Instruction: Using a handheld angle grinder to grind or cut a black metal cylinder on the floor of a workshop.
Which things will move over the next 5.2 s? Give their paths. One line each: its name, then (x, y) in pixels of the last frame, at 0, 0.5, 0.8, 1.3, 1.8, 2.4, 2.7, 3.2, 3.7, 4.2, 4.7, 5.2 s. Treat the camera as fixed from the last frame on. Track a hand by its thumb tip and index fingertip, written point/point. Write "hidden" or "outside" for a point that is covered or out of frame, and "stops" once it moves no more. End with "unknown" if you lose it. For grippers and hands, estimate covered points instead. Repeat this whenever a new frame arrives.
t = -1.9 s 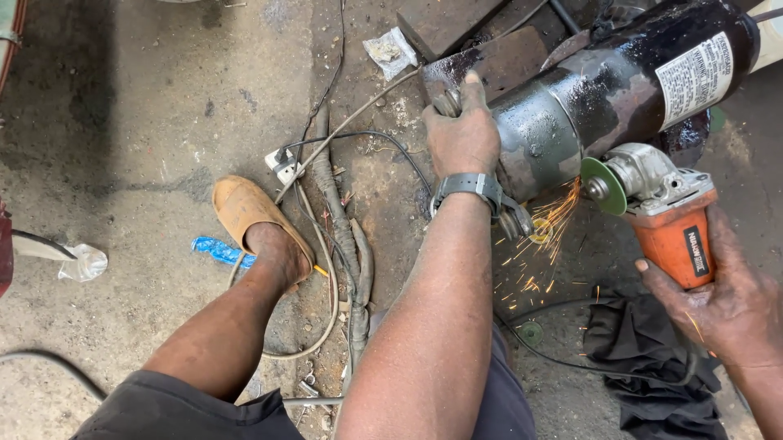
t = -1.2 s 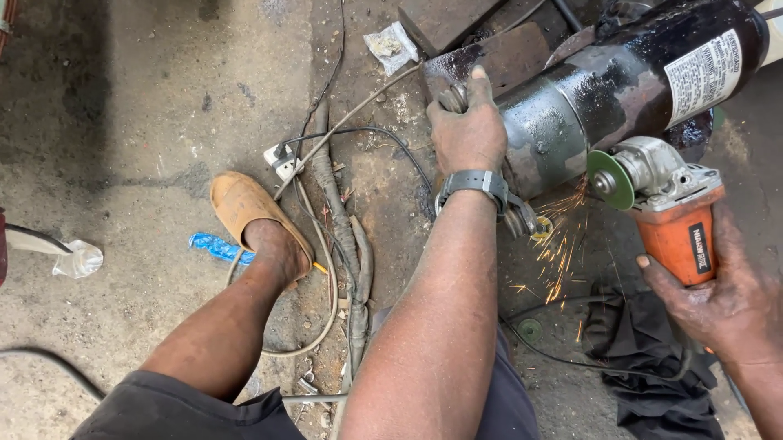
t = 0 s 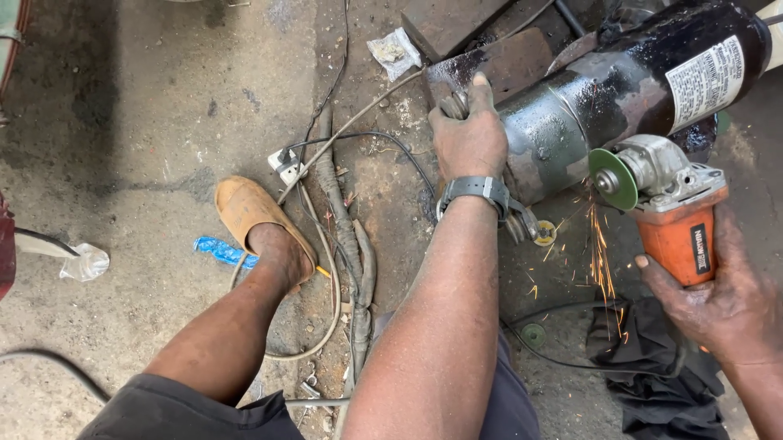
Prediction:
orange angle grinder with green disc: (673, 220) (678, 224) (685, 222) (688, 202) (693, 205) (693, 203) (694, 212) (692, 216) (690, 195) (687, 209) (686, 221) (666, 225)
left hand: (477, 76)/(449, 107) (477, 74)/(459, 103) (477, 76)/(469, 104) (477, 74)/(452, 102) (479, 76)/(458, 106) (481, 76)/(464, 106) (482, 79)/(461, 107) (482, 76)/(449, 105) (486, 78)/(474, 108) (483, 75)/(473, 107) (480, 72)/(470, 104) (481, 72)/(459, 101)
right hand: (647, 270)/(713, 199) (652, 271)/(702, 203) (662, 278)/(725, 200) (660, 252)/(714, 181) (666, 262)/(725, 181) (665, 261)/(729, 179) (668, 271)/(745, 191) (670, 278)/(748, 195) (656, 244)/(707, 187) (657, 262)/(715, 187) (655, 269)/(711, 205) (637, 270)/(710, 206)

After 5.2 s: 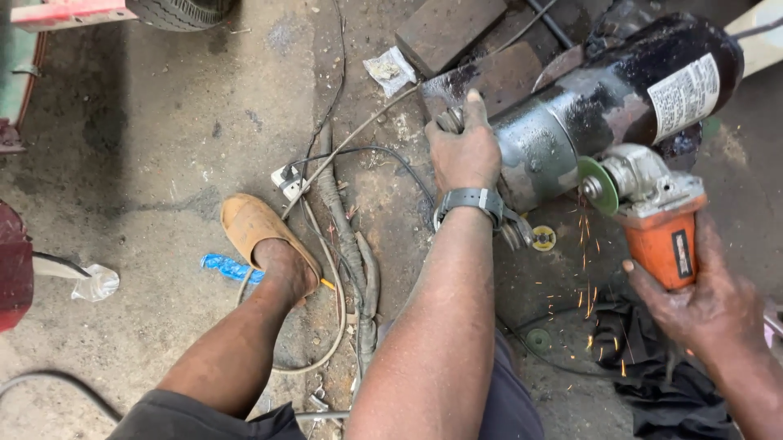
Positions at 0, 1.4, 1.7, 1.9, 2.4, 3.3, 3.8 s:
orange angle grinder with green disc: (659, 229) hidden (662, 292) (671, 265) (655, 251) (667, 234) (704, 277)
black metal cylinder with white label: (612, 112) (528, 148) (598, 119) (598, 119) (598, 120) (597, 121) (635, 116)
left hand: (471, 90)/(452, 117) (475, 91)/(467, 119) (480, 94)/(461, 119) (480, 90)/(449, 115) (478, 94)/(453, 118) (479, 94)/(462, 118) (510, 97)/(488, 126)
right hand: (634, 273)/(701, 209) (514, 179)/(527, 190) (445, 104)/(461, 129) (593, 260)/(625, 228) (627, 270)/(667, 248) (631, 247)/(687, 203) (673, 283)/(711, 266)

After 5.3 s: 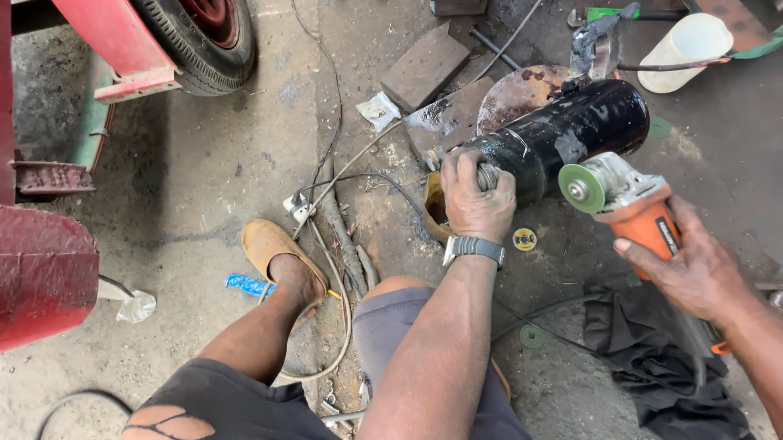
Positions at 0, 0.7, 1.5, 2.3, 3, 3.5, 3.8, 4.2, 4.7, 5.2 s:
orange angle grinder with green disc: (641, 218) (625, 203) (626, 176) (618, 156) (623, 168) (631, 177) (625, 169) (623, 169) (625, 169) (742, 240)
black metal cylinder with white label: (560, 137) (555, 135) (545, 132) (543, 130) (546, 130) (545, 132) (546, 130) (547, 130) (548, 129) (555, 139)
right hand: (621, 245)/(666, 191) (607, 232)/(648, 170) (614, 212)/(654, 140) (605, 199)/(643, 127) (607, 202)/(647, 141) (617, 210)/(653, 153) (609, 203)/(650, 169) (604, 210)/(650, 144) (611, 208)/(653, 143) (746, 288)/(734, 268)

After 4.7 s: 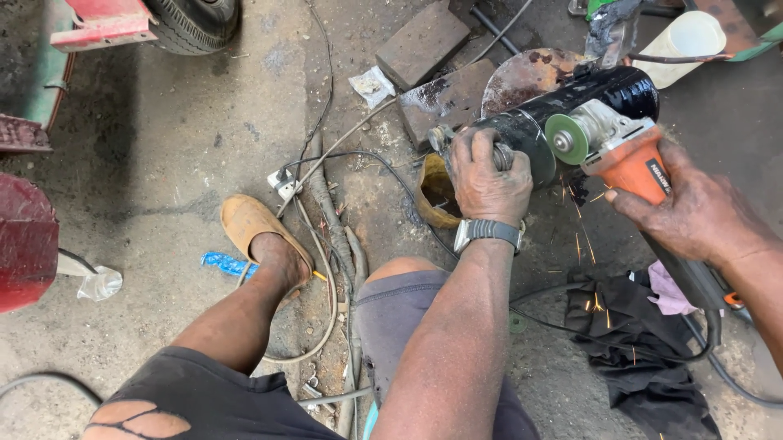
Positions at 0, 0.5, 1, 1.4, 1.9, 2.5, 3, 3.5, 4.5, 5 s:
orange angle grinder with green disc: (633, 160) (732, 236) (746, 242) (661, 221) (639, 204) (635, 180) (636, 181) (636, 184) (632, 170) (633, 169)
right hand: (617, 199)/(661, 136) (734, 282)/(721, 262) (703, 302)/(705, 272) (651, 256)/(673, 244) (634, 242)/(655, 229) (633, 222)/(650, 197) (633, 225)/(654, 199) (632, 226)/(657, 202) (627, 213)/(654, 187) (626, 214)/(651, 192)

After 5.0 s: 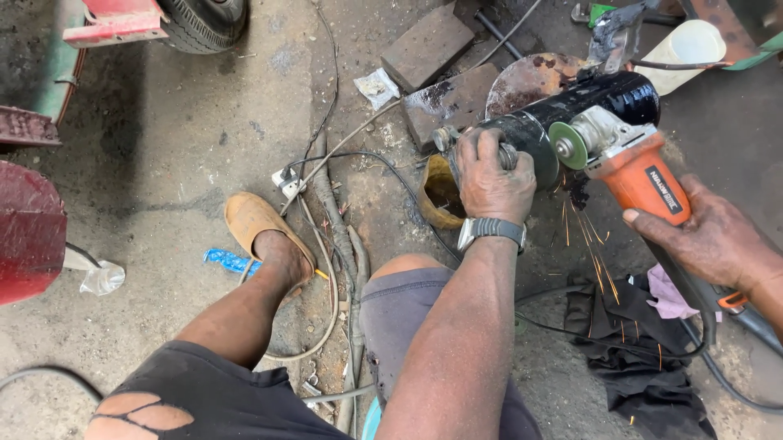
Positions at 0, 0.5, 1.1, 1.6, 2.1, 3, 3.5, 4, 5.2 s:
orange angle grinder with green disc: (635, 171) (636, 172) (643, 181) (641, 181) (642, 180) (639, 180) (637, 180) (638, 183) (638, 191)
right hand: (628, 215)/(652, 194) (629, 215)/(653, 193) (639, 224)/(659, 208) (636, 226)/(657, 194) (638, 229)/(658, 207) (634, 226)/(663, 223) (632, 227)/(659, 218) (632, 230)/(666, 232) (631, 237)/(656, 233)

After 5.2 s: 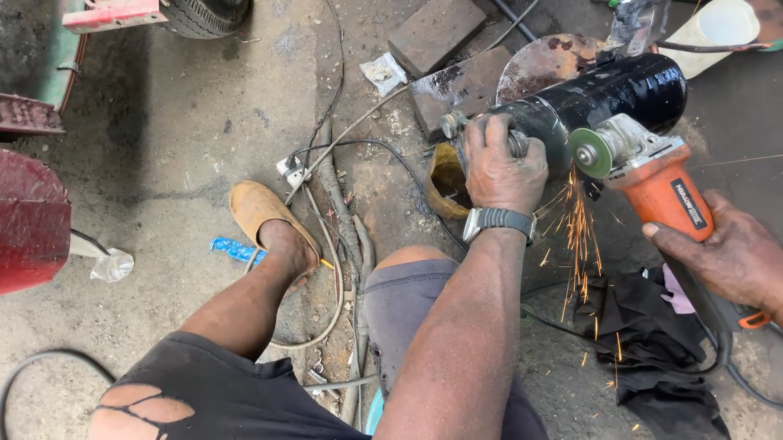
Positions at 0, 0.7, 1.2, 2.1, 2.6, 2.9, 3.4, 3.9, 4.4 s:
orange angle grinder with green disc: (658, 181) (655, 181) (648, 197) (649, 190) (648, 168) (646, 189) (644, 186) (639, 178) (635, 197)
right hand: (649, 230)/(677, 226) (645, 231)/(674, 222) (639, 241)/(666, 233) (641, 233)/(670, 228) (636, 217)/(674, 213) (634, 233)/(668, 228) (633, 234)/(665, 227) (623, 224)/(660, 222) (620, 238)/(651, 235)

